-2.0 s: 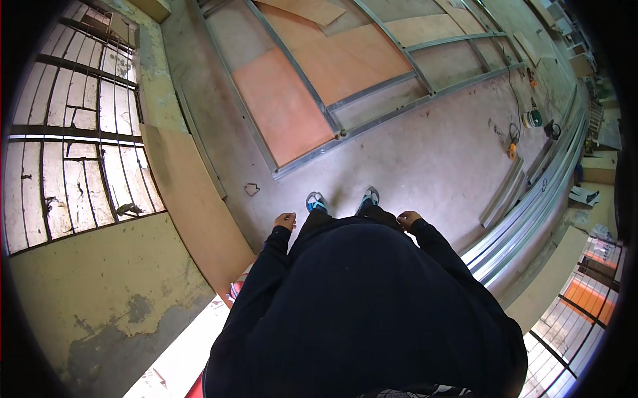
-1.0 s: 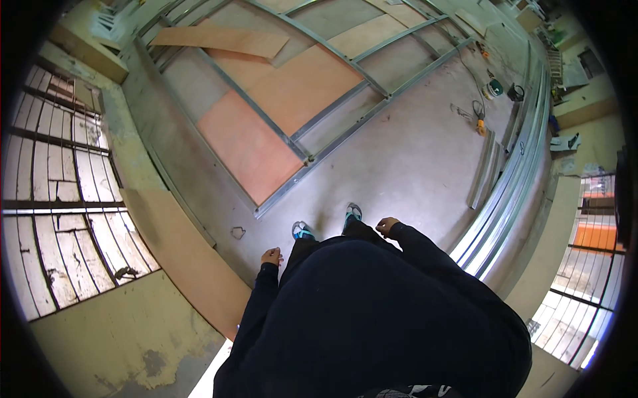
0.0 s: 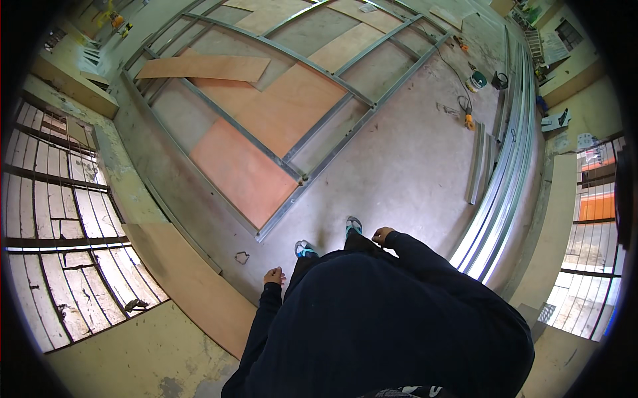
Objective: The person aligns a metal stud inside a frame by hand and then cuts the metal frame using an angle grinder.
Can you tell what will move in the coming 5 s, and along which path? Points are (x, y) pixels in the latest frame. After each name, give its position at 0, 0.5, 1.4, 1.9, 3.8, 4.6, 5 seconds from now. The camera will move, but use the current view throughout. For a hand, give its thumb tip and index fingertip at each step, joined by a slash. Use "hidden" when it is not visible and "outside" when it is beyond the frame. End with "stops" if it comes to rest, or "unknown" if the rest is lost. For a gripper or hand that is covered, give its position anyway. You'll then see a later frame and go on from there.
left hand: (280, 266)/(281, 268) (279, 265)/(281, 268) (279, 263)/(280, 267) (285, 258)/(285, 260) (240, 127)/(238, 126) (247, 119)/(239, 115) (248, 121)/(238, 115)
right hand: (371, 240)/(374, 240) (372, 238)/(375, 238) (372, 234)/(376, 235) (390, 231)/(393, 233) (291, 150)/(305, 153) (297, 149)/(309, 153) (301, 150)/(311, 157)

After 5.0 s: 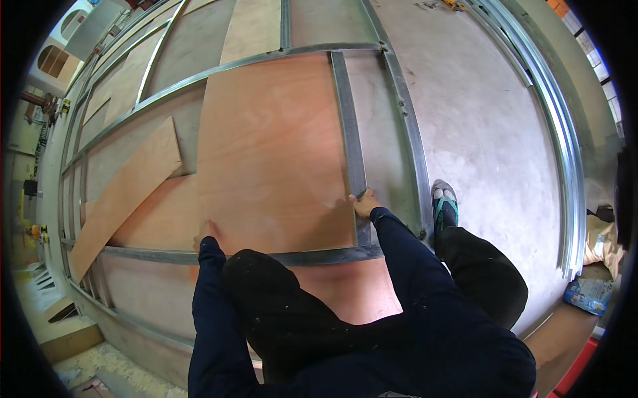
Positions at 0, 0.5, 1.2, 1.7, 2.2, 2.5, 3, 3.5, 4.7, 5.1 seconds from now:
short metal stud: (350, 142) (345, 142) (348, 145) (346, 145) (344, 145) (344, 144) (347, 145) (351, 145) (346, 147) (341, 133)
left hand: (224, 233)/(202, 237) (224, 236)/(202, 240) (228, 231)/(204, 236) (231, 232)/(205, 238) (230, 236)/(206, 239) (228, 236)/(204, 239) (231, 237)/(203, 239) (236, 248)/(204, 239) (239, 253)/(204, 239) (246, 250)/(206, 238)
right hand: (348, 197)/(365, 192) (342, 203)/(364, 190) (341, 206)/(365, 191) (343, 208)/(365, 190) (342, 209)/(365, 194) (340, 209)/(367, 191) (343, 210)/(367, 191) (344, 209)/(369, 190) (343, 226)/(367, 189) (341, 240)/(364, 193)

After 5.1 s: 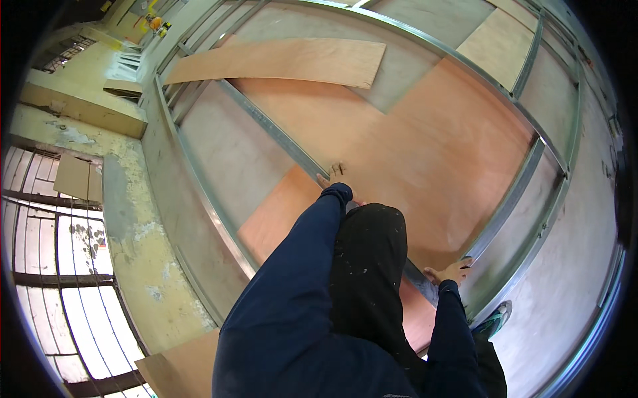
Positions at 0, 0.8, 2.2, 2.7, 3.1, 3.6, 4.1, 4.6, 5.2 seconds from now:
left hand: (361, 204)/(339, 162) (313, 192)/(292, 182) (294, 213)/(270, 195) stops

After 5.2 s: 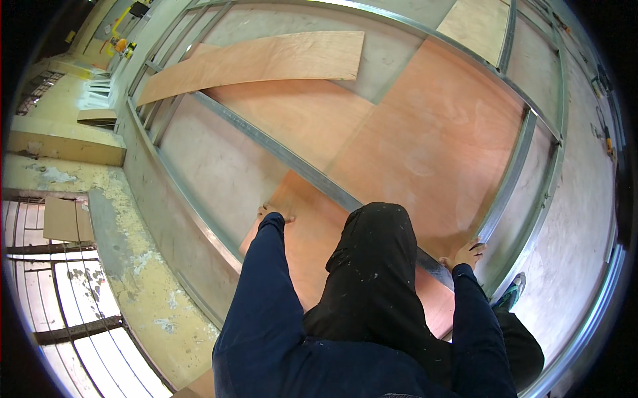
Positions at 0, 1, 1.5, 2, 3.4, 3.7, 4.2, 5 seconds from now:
short metal stud: (509, 180) (510, 181) (510, 181) (510, 186) hidden (502, 193) hidden hidden
left hand: (293, 221)/(264, 204) (294, 221)/(264, 205) (295, 221)/(265, 206) (293, 215)/(285, 203) (375, 186)/(358, 162) unknown

